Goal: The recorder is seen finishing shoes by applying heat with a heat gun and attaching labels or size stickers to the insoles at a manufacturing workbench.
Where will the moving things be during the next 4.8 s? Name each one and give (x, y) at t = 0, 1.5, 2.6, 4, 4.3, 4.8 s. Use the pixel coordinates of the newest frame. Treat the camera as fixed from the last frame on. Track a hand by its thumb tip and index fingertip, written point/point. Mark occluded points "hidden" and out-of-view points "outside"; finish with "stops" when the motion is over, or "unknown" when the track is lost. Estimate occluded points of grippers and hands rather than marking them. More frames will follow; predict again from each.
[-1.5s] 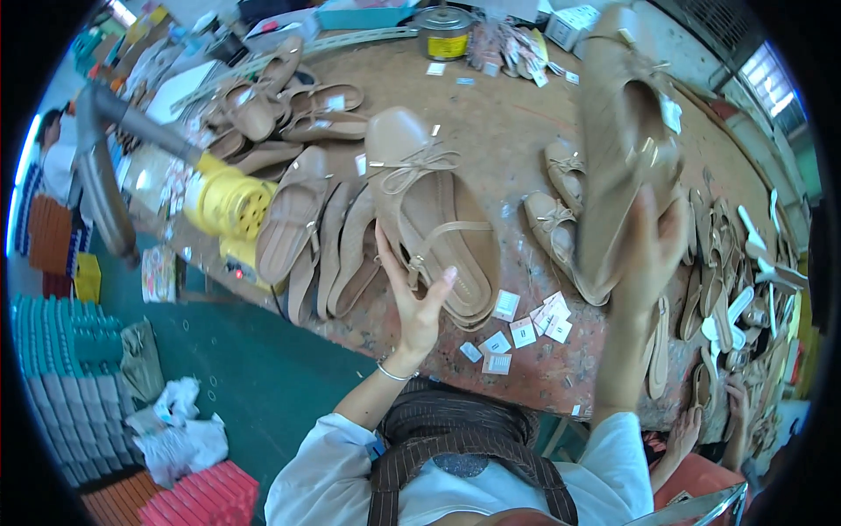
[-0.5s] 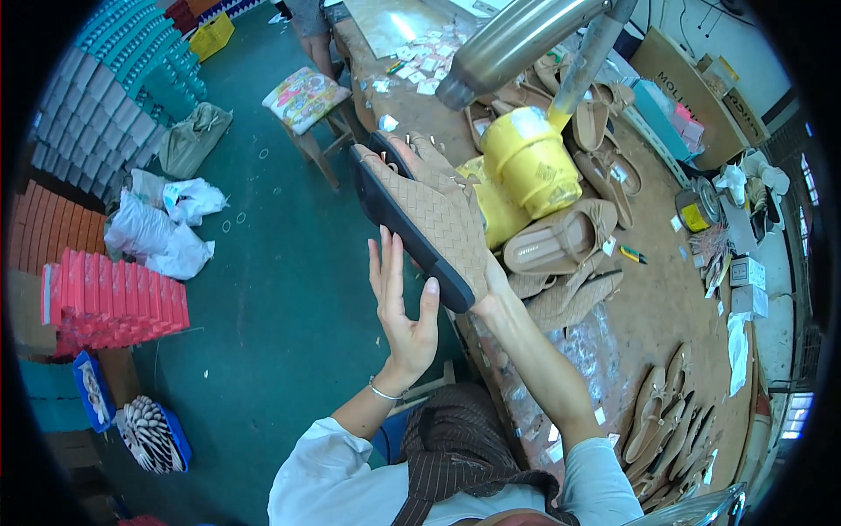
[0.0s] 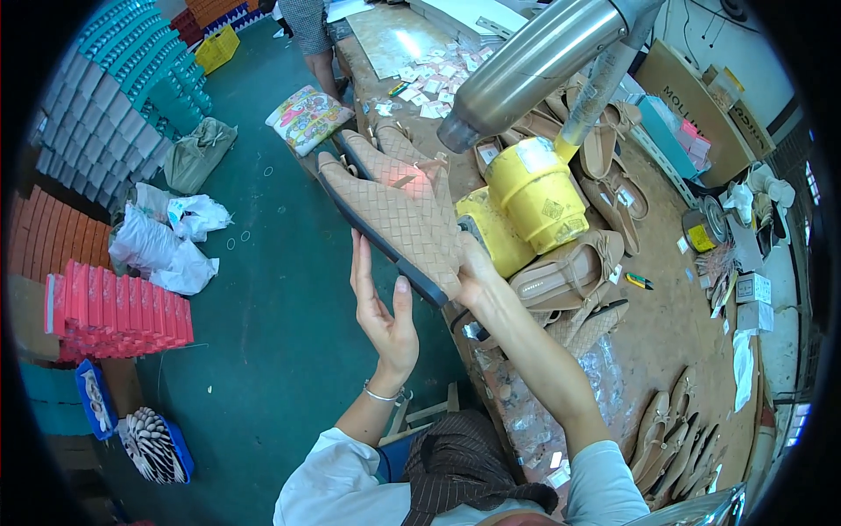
stack of beige flat shoes: (394, 210) (438, 309) hidden hidden hidden hidden
stack of beige flat shoes: hidden (723, 441) (735, 460) (423, 268) (414, 211) (403, 220)
left hand: (402, 279)/(362, 238) (421, 338)/(453, 314) (667, 384)/(689, 342) (381, 283)/(394, 255) (411, 242)/(385, 211) (393, 277)/(398, 253)
right hand: (433, 229)/(410, 220) (650, 422)/(653, 411) (697, 468)/(707, 473) (465, 325)/(461, 286) (461, 252)/(454, 225) (408, 328)/(406, 288)

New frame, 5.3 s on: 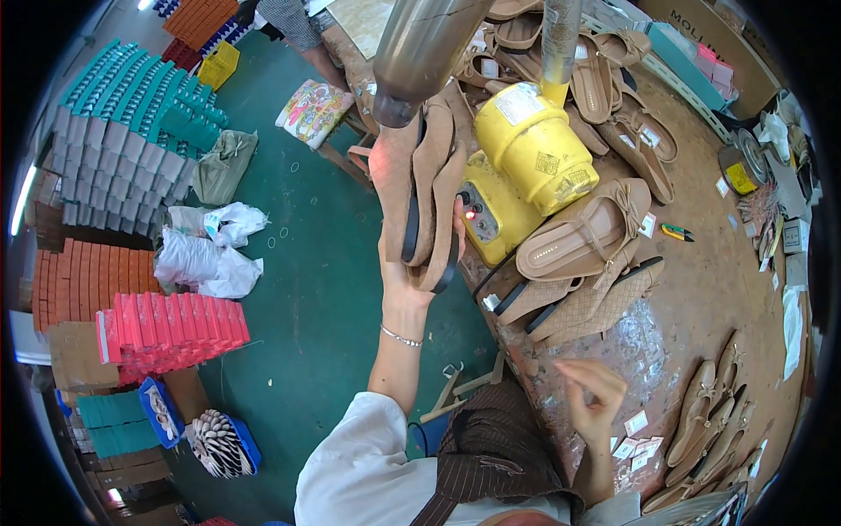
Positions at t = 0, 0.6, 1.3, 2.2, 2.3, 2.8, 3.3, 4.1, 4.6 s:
stack of beige flat shoes: (420, 191) (352, 203) hidden hidden hidden hidden hidden hidden hidden
stack of beige flat shoes: (706, 487) (706, 487) (706, 487) (702, 492) (695, 499) (726, 498) (707, 318) (400, 264) (404, 197)
left hand: (392, 210)/(442, 196) (350, 239)/(407, 220) (614, 13)/outside (639, 145)/(629, 88) (632, 164)/(622, 106) (658, 297)/(663, 240) (669, 448)/(670, 335) (396, 308)/(407, 282) (383, 211)/(417, 189)
right hand: (569, 377)/(559, 366) (618, 382)/(614, 370) (698, 483)/(704, 480) (689, 505)/(694, 510) (680, 511)/(685, 517) (706, 515)/(709, 514) (700, 433)/(708, 420) (448, 386)/(441, 358) (569, 372)/(564, 363)

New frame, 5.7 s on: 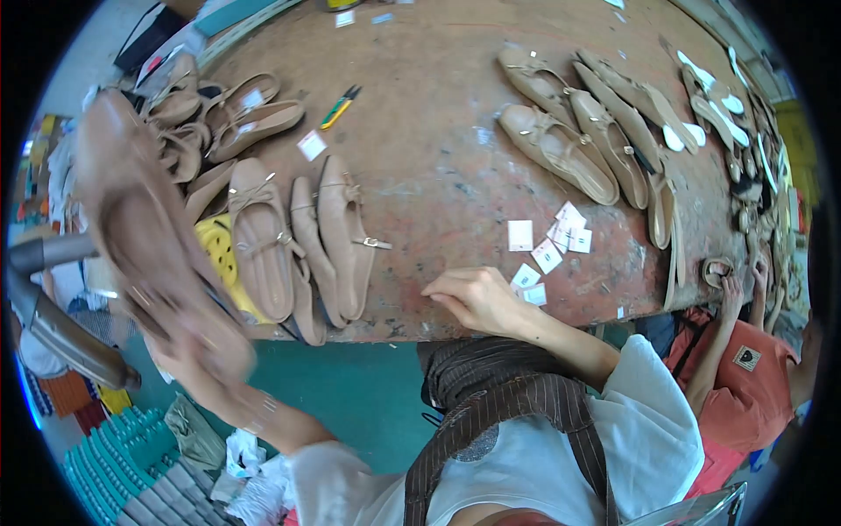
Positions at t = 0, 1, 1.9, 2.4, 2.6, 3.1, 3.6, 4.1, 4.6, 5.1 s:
beige mule with bow and strap: (260, 239) (260, 239) (460, 277) (456, 280) (453, 280) (455, 280) (454, 273) (457, 281) stops
small white hang tag: hidden hidden hidden hidden hidden hidden hidden (486, 307) (460, 307) (458, 315)
left hand: (180, 315)/(132, 292) (373, 272)/(343, 235) (446, 302)/(436, 273) (440, 300)/(429, 279) (435, 306)/(424, 275) (437, 299)/(427, 275) (436, 293)/(436, 292) (437, 292)/(434, 287) (434, 296)/(431, 282) (437, 305)/(426, 290)
right hand: (443, 300)/(433, 293) (555, 186)/(550, 180) (550, 238)/(549, 236) (463, 276)/(460, 274) (457, 283)/(454, 276) (456, 283)/(453, 279) (459, 277)/(455, 276) (490, 305)/(478, 301) (453, 292)/(450, 286) (450, 306)/(453, 299)

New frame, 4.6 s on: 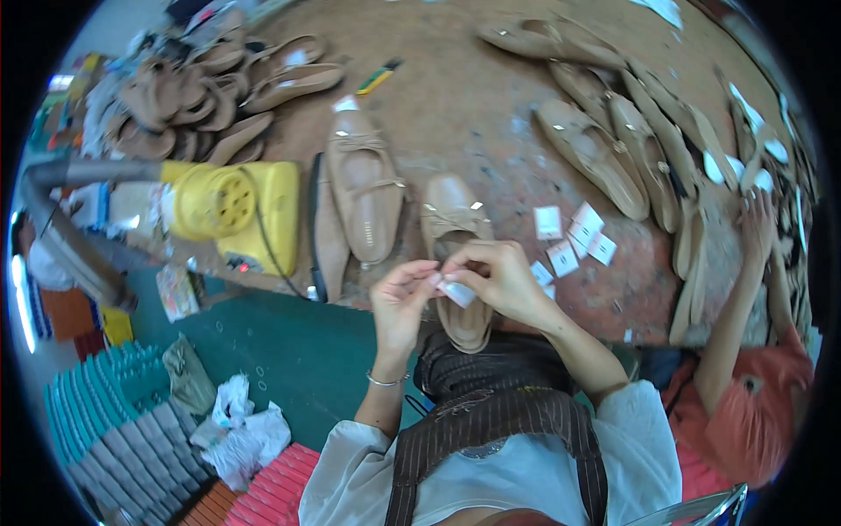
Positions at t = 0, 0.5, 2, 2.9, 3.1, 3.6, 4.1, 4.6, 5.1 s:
beige mule with bow and strap: (457, 260) (457, 260) (458, 261) (465, 272) stops
small white hang tag: (457, 292) (454, 300) (438, 284) hidden hidden hidden hidden hidden hidden
left hand: (434, 276)/(433, 262) (435, 286)/(427, 269) (442, 282)/(427, 273) (444, 293)/(446, 266) (442, 299)/(443, 267) (445, 290)/(442, 275) (452, 297)/(445, 291) (450, 292)/(443, 290) (433, 273)/(437, 271)
right hand: (452, 275)/(450, 268) (446, 289)/(452, 282) (528, 192)/(533, 187) (473, 282)/(468, 274) (467, 287)/(465, 278) (467, 285)/(462, 277) (470, 282)/(468, 282) (466, 290)/(462, 285) (481, 298)/(474, 292)

